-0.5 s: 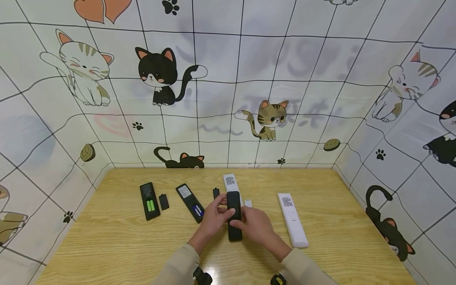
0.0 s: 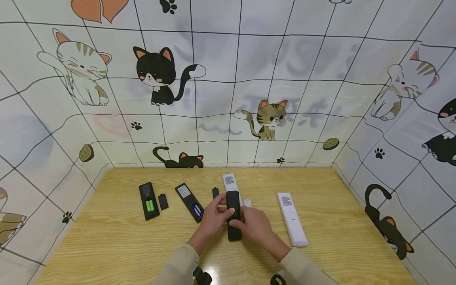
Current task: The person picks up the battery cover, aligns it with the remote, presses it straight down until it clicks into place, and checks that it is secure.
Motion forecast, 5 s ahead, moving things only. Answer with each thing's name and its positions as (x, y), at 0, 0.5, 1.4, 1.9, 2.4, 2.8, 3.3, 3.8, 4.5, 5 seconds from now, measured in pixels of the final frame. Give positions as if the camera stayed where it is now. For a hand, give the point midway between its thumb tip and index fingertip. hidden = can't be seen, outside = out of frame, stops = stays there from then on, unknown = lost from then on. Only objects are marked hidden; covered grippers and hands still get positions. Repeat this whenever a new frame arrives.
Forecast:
black remote with rounded ends: (234, 215) (234, 215) (233, 216) (233, 214) (237, 213) (248, 215) (265, 221) (270, 223) stops
left hand: (234, 201) (234, 201) (234, 201) (234, 201) (238, 200) (249, 203) (265, 207) (270, 209) (271, 213) (269, 214)
right hand: (238, 221) (236, 220) (236, 220) (240, 218) (253, 210) (269, 205) (282, 204) (286, 204) (285, 206) (282, 207)

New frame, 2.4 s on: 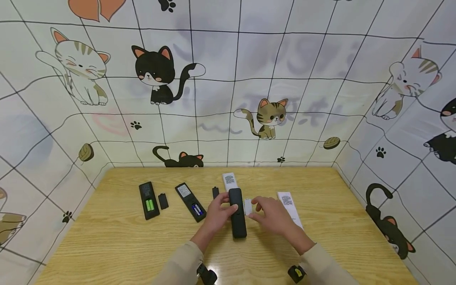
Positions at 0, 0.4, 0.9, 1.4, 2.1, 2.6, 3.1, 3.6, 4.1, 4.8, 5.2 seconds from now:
black remote with rounded ends: (237, 213) (248, 215) (264, 220) (270, 222) (272, 224) (271, 225) (270, 225) (271, 229) stops
left hand: (238, 200) (249, 202) (265, 206) (270, 209) (271, 213) (270, 213) (268, 213) (268, 208) (243, 197) (230, 195) (232, 193)
right hand: (254, 209) (269, 205) (282, 204) (286, 204) (285, 205) (282, 206) (280, 207) (279, 206) (268, 207) (258, 207) (254, 205)

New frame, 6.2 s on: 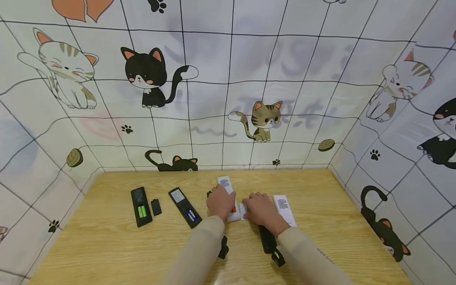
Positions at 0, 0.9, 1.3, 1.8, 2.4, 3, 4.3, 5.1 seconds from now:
white remote with orange batteries: (230, 196) (232, 198) (230, 200) (229, 200) (229, 197) (225, 208) (221, 219) (221, 219)
white battery cover: (243, 211) (244, 210) (245, 211) (245, 212) (247, 212) (242, 220) (221, 232) (221, 237)
left hand: (230, 192) (231, 193) (229, 194) (230, 189) (231, 184) (228, 193) (225, 203) (225, 203)
right hand: (246, 210) (247, 211) (247, 211) (248, 208) (252, 204) (246, 212) (226, 223) (227, 228)

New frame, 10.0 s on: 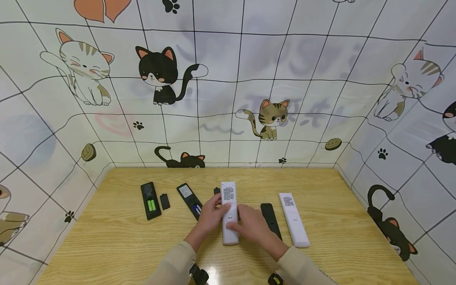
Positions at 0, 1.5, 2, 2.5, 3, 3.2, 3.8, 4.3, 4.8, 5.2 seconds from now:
white remote with orange batteries: (229, 213) (229, 213) (235, 214) (246, 216) (251, 218) (251, 218) (252, 218) (252, 219) (251, 219) (251, 202)
left hand: (232, 198) (231, 199) (236, 200) (247, 202) (251, 205) (253, 205) (252, 207) (251, 206) (249, 205) (238, 199)
right hand: (233, 221) (235, 220) (251, 208) (267, 205) (270, 207) (270, 209) (269, 210) (268, 211) (265, 211) (259, 209)

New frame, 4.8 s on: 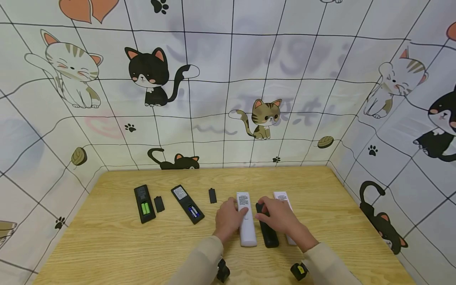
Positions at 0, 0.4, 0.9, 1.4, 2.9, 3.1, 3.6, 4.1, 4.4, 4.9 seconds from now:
white remote with orange batteries: (247, 219) (245, 201) stops
left hand: (244, 205) (233, 199) (199, 192) (185, 194) (184, 195) (184, 195) (184, 194) (181, 193) (181, 189) (186, 183)
right hand: (260, 210) (254, 209) (231, 210) (219, 205) (212, 193) (214, 193) stops

